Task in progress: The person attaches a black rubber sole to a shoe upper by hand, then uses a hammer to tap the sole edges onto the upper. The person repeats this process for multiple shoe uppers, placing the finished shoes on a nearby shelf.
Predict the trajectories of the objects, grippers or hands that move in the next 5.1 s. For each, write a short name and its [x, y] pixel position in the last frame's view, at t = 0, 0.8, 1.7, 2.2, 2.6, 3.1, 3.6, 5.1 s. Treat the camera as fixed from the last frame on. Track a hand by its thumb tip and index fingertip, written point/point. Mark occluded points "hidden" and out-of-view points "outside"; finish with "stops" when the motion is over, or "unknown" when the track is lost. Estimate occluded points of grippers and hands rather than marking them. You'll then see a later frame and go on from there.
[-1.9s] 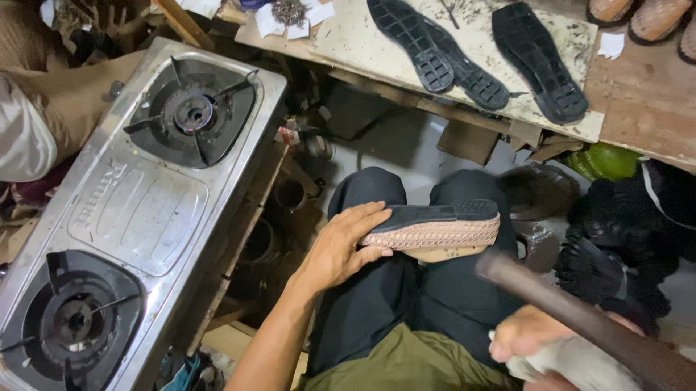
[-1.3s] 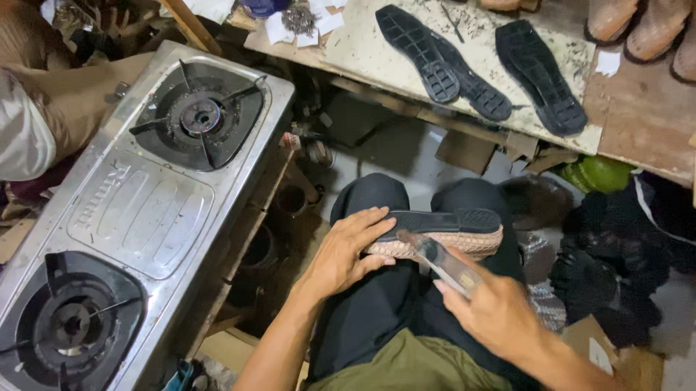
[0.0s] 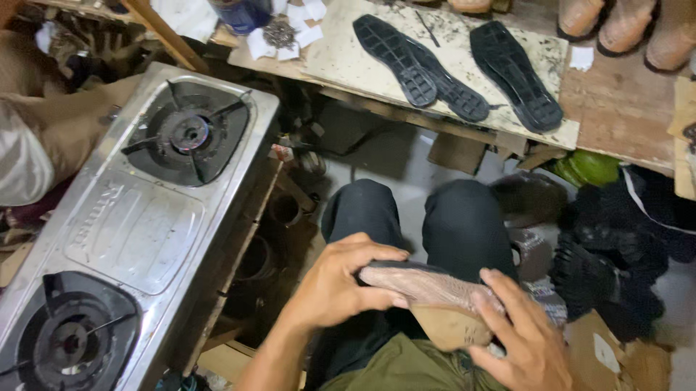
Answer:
woven tan shoe with black sole: [435, 299] [383, 311] [410, 312] [410, 315] [421, 314] [431, 302] [435, 296] [440, 332]
hammer with white-wrapped handle: hidden [475, 340] [515, 284] [521, 260] [524, 297] [535, 332] [541, 288] hidden
left hand: [397, 304]/[399, 256] [373, 260]/[384, 234] [438, 238]/[442, 266] [441, 246]/[443, 275] [459, 296]/[448, 255] [479, 296]/[464, 238] [476, 286]/[476, 247] [457, 347]/[462, 272]
right hand: [473, 349]/[483, 293] [484, 356]/[481, 316] [489, 302]/[494, 266] [486, 282]/[488, 280] [499, 317]/[506, 278] [515, 347]/[521, 349] [512, 309]/[516, 299] [485, 337]/[475, 320]

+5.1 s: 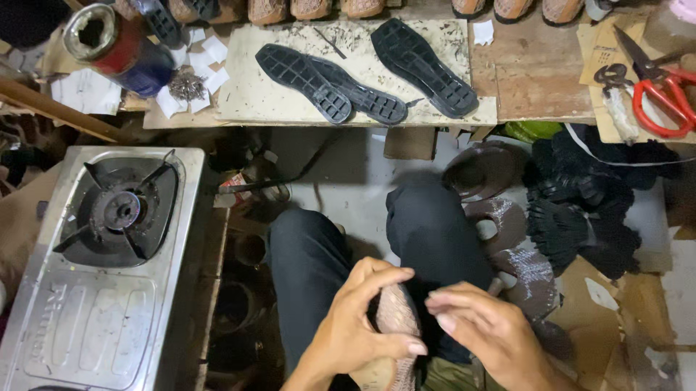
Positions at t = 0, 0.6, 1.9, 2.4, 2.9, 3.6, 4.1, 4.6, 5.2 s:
woven tan shoe with black sole: [396, 339] [404, 352] [417, 312] [416, 307] [438, 279] [513, 137] outside outside outside
left hand: [416, 349]/[405, 272] [432, 358]/[415, 279] [346, 245]/[360, 231] [355, 253]/[365, 231] [412, 339]/[395, 265] [315, 238]/[307, 216] [309, 232]/[314, 207] [300, 223]/[306, 206] [301, 224]/[306, 207]
right hand: [452, 324]/[441, 309] [434, 311]/[427, 304] [456, 344]/[433, 302] [452, 330]/[422, 292] [480, 309]/[439, 286] [529, 179]/[531, 130] outside outside outside

